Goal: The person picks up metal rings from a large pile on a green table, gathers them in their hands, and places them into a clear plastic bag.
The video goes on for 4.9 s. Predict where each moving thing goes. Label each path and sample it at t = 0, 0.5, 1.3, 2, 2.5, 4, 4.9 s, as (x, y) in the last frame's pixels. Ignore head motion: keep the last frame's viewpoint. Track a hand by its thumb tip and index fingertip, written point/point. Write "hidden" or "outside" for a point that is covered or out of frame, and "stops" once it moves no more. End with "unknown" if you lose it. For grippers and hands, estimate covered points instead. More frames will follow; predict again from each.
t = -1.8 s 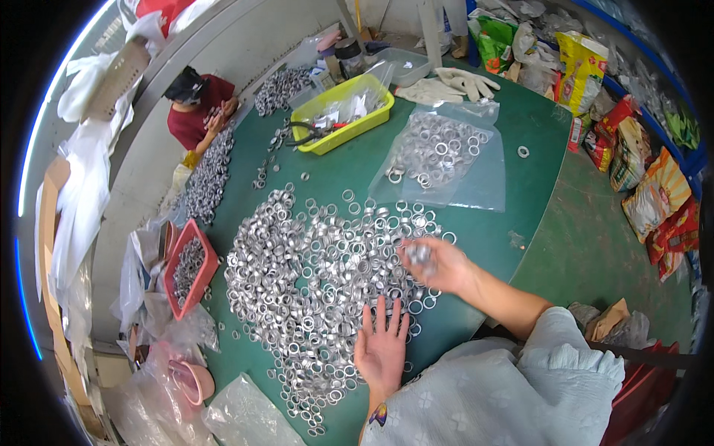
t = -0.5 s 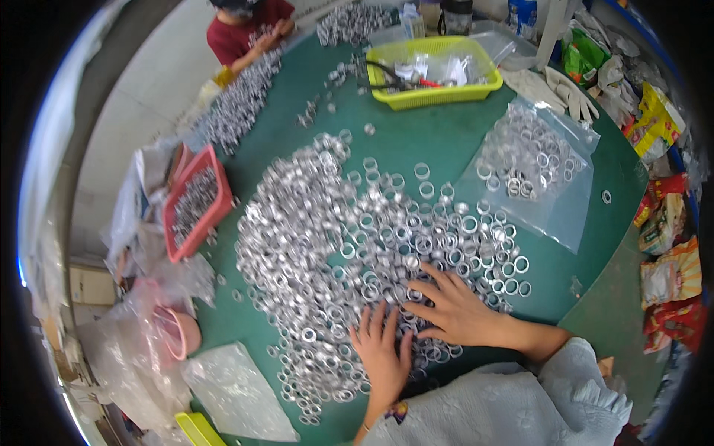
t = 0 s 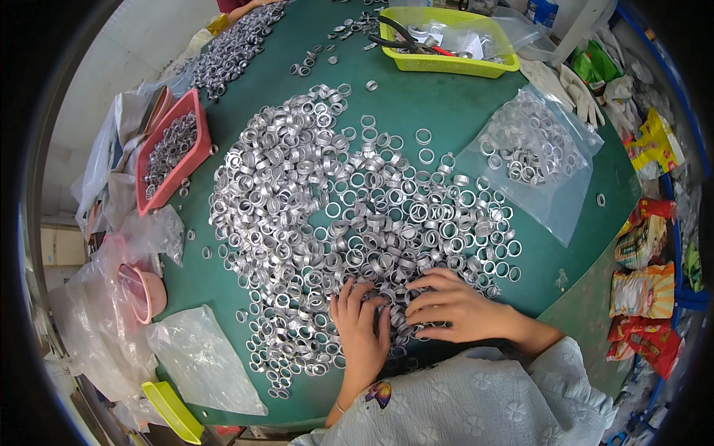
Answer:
handful of silver metal rings: hidden hidden (381, 318) (377, 315) (382, 318) (377, 319) (371, 328)
left hand: (385, 311)/(383, 300) (379, 313)/(377, 308) (374, 319)/(378, 287) (362, 313)/(374, 282) (362, 313)/(376, 283) (353, 311)/(365, 286) (351, 317)/(357, 298)
right hand: (422, 337)/(413, 321) (406, 239)/(411, 230) (382, 232)/(386, 224) (391, 271)/(384, 263) (383, 204)/(372, 197) (345, 222)/(345, 218) (345, 238)/(342, 230)

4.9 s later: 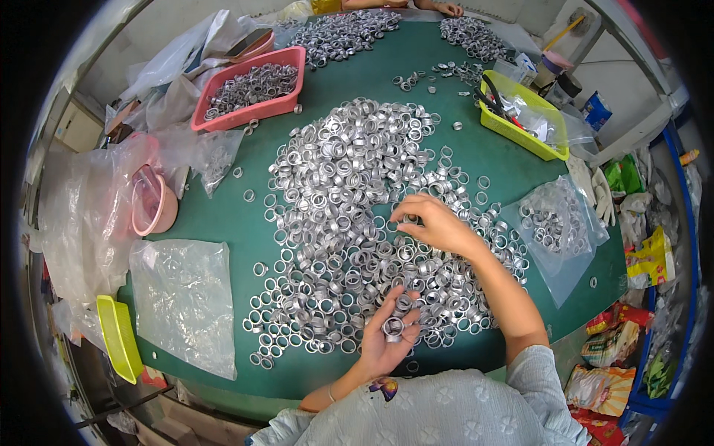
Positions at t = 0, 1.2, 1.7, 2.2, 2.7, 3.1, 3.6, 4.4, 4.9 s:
handful of silver metal rings: (397, 319) (385, 308) (390, 309) (390, 305) (394, 307) (392, 308) (388, 310) (389, 306) (383, 302)
left hand: (382, 304)/(395, 288) (372, 296)/(378, 279) (377, 299)/(382, 284) (381, 298)/(386, 280) (387, 298)/(391, 274) (383, 298)/(390, 274) (375, 297)/(383, 282) (377, 297)/(383, 274) (367, 294)/(377, 264)
right hand: (399, 235)/(398, 228) (382, 255)/(381, 240) (393, 242)/(385, 233) (347, 198)/(349, 177) (369, 180)/(366, 158) (393, 260)/(380, 231) (385, 245)/(374, 215) (393, 191)/(396, 182) (422, 236)/(414, 243)

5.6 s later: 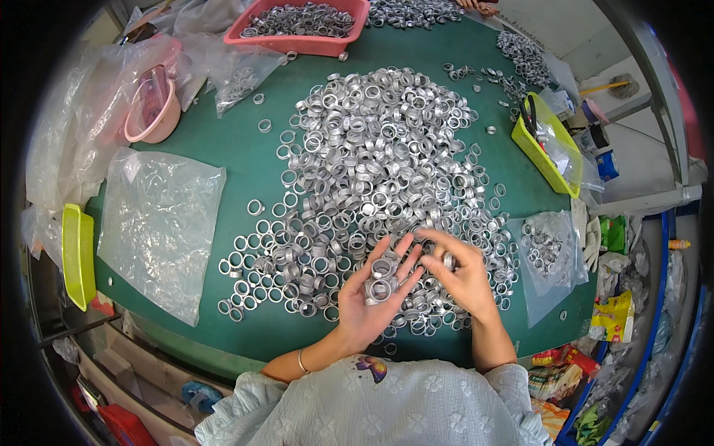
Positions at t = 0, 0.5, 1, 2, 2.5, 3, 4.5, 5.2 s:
handful of silver metal rings: (382, 279) (384, 287) (387, 288) (383, 286) (384, 290) hidden (381, 290) (381, 296)
right hand: (423, 259)/(420, 238) (455, 249)/(443, 253) (408, 276)/(406, 256) (406, 282)/(404, 265) (405, 282)/(402, 259) (454, 276)/(435, 266) (450, 274)/(429, 273) (379, 309)/(374, 283)

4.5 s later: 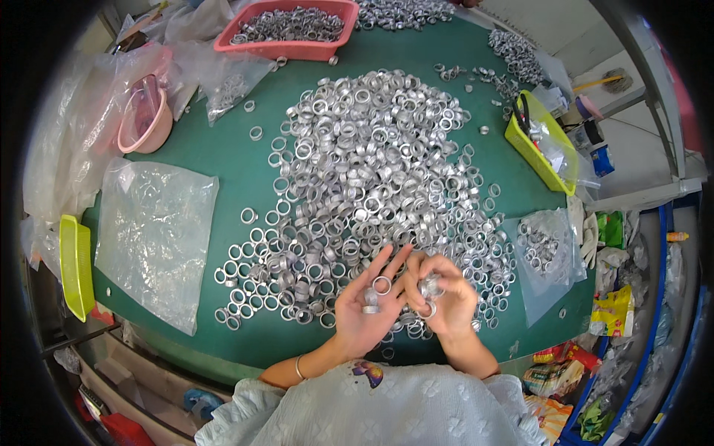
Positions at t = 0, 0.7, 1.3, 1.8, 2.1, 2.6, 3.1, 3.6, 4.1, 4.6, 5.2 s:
handful of silver metal rings: (376, 295) (376, 302) (440, 291) (441, 288) (429, 288) (427, 290) (433, 297) (437, 293) (437, 288) (390, 302) (383, 310)
left hand: (367, 273)/(394, 247) (362, 266)/(392, 242) (361, 265)/(390, 239) (361, 264)/(393, 240) (358, 265)/(389, 237) (357, 268)/(390, 238) (356, 271)/(390, 238) (342, 274)/(366, 232) (344, 275)/(341, 239) (387, 282)/(406, 273) (385, 288)/(400, 300)
right hand: (445, 278)/(424, 278) (375, 314)/(369, 289) (441, 277)/(419, 268) (458, 263)/(432, 265) (398, 297)/(398, 274) (418, 276)/(411, 254) (426, 284)/(408, 282) (452, 272)/(415, 274) (416, 298)/(415, 274) (423, 275)/(429, 251) (420, 234)/(419, 220)

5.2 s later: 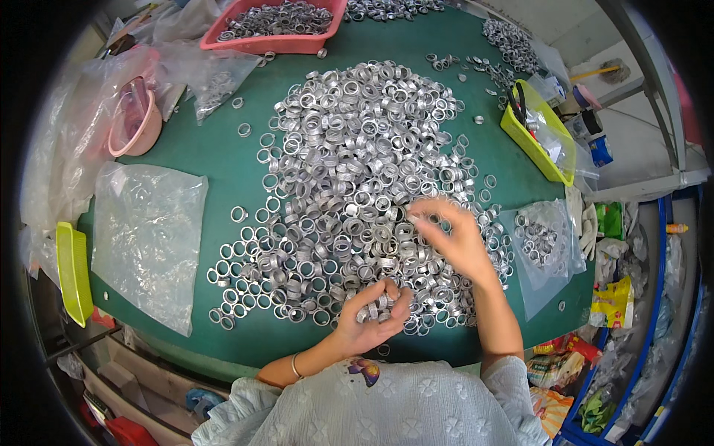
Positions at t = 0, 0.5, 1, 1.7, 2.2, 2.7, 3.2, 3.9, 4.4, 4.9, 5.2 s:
handful of silver metal rings: (377, 308) (377, 310) (371, 312) (373, 310) (372, 308) (367, 284) (379, 292) (381, 296) (385, 293) (256, 270) (257, 276)
left hand: (379, 284)/(394, 297) (386, 292)/(396, 296) (381, 288)/(386, 307) (381, 282)/(387, 302) (380, 280)/(386, 297) (352, 267)/(365, 251) (373, 279)/(379, 268) (379, 282)/(386, 264) (381, 282)/(390, 265) (262, 261)/(265, 260) (258, 270)/(262, 273)
right hand: (415, 229)/(414, 214) (409, 249)/(405, 222) (439, 197)/(431, 184) (429, 196)/(412, 202) (412, 198)/(415, 195) (378, 245)/(368, 221) (368, 226)/(354, 203) (373, 99)/(379, 84) (407, 109)/(405, 110) (368, 53)/(368, 40) (358, 45)/(352, 37)

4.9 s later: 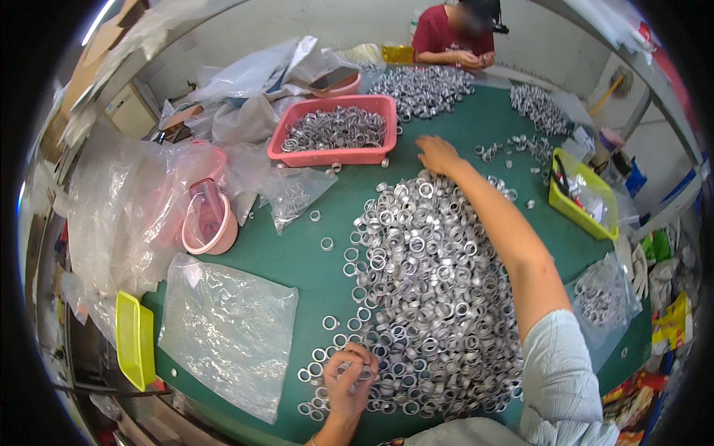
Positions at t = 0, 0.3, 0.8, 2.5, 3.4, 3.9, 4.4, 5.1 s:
handful of silver metal rings: (354, 372) (354, 377) (355, 386) (457, 378) (455, 371) (446, 374) (444, 380) (480, 384)
left hand: (360, 365)/(361, 364) (355, 373)/(357, 374) (347, 377)/(349, 382) (456, 366)/(456, 354) (439, 360)/(455, 341) (437, 359)/(448, 335) (435, 364)/(445, 362) (493, 419)/(503, 399)
right hand: (420, 156)/(416, 142) (408, 148)/(400, 139) (435, 160)/(437, 157) (456, 305)/(461, 290) (455, 302)/(456, 296) (459, 373)/(455, 356) (494, 324)/(494, 314) (497, 364)/(485, 352)

